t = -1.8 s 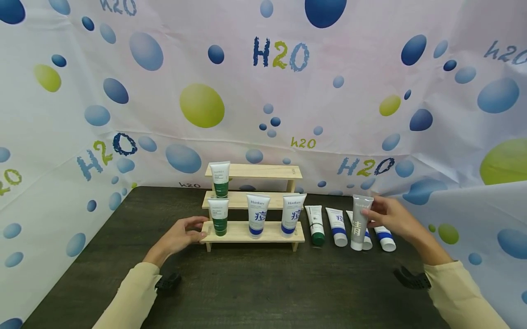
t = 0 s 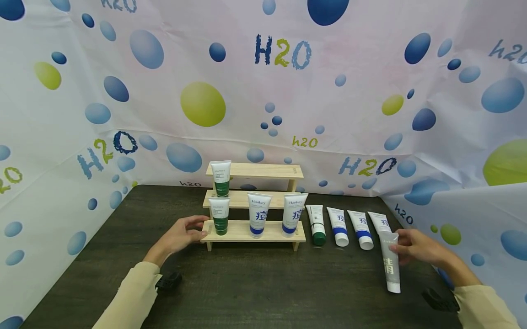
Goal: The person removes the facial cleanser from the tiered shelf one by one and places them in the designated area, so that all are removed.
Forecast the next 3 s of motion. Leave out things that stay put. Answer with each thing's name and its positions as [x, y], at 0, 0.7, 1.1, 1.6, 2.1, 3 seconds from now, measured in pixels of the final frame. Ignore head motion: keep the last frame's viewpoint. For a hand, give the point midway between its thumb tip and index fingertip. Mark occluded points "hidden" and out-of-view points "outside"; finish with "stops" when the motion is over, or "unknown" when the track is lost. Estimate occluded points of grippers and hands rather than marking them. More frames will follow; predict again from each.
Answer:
gray cleanser tube with white cap: [391, 262] [393, 272] [392, 277] [393, 280] [397, 282] [399, 281]
right hand: [390, 246] [389, 253] [388, 256] [388, 260] [392, 262] [393, 262]

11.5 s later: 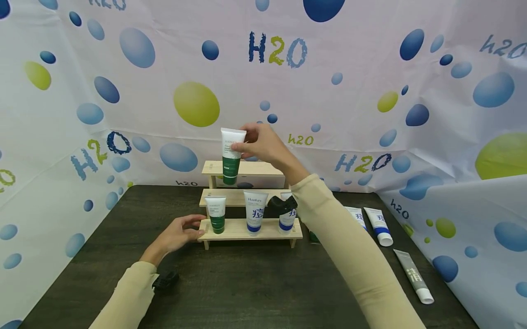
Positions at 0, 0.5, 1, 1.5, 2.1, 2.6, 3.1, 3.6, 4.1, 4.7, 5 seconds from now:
white and green cleanser tube: [232, 156] [248, 157] [266, 169] [287, 180] [303, 192] [309, 202] [317, 209] [326, 215] [336, 221] [346, 229] [351, 233]
right hand: [231, 143] [248, 142] [265, 153] [286, 163] [302, 177] [310, 188] [317, 195] [326, 201] [336, 207] [345, 214] [349, 218]

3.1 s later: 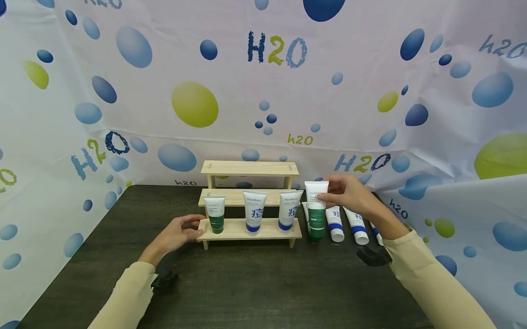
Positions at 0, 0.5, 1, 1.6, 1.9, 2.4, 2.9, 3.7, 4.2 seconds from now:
white and green cleanser tube: [316, 209] [325, 215] [335, 222] [346, 229] [351, 233] [360, 238] [364, 246] [375, 259] [382, 266]
right hand: [317, 195] [326, 201] [335, 207] [344, 214] [348, 218] [358, 224] [362, 231] [372, 244] [379, 249]

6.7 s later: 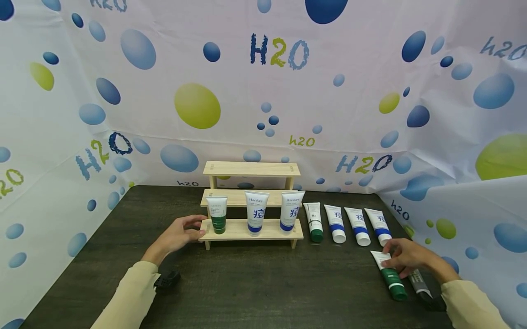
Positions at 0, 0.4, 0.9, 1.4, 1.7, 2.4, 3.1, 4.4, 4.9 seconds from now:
white and blue cleanser tube: [291, 211] [291, 211] [291, 211] [291, 211] [291, 211] [290, 211] [290, 211] [301, 212] [311, 214]
right hand: [383, 261] [381, 249] [352, 226] [321, 217] [307, 214] [291, 212] [291, 211] [302, 209] [313, 211]

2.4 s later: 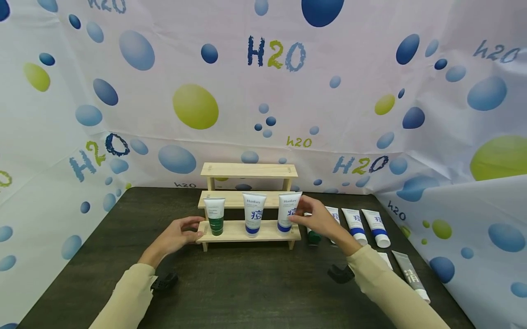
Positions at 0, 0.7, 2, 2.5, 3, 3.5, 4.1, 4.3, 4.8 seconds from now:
white and blue cleanser tube: [287, 212] [288, 212] [299, 213] [309, 215] [320, 218] [322, 222] [330, 231] [335, 236] [348, 247]
right hand: [289, 212] [288, 211] [300, 209] [310, 211] [321, 213] [325, 214] [332, 220] [336, 224] [349, 234]

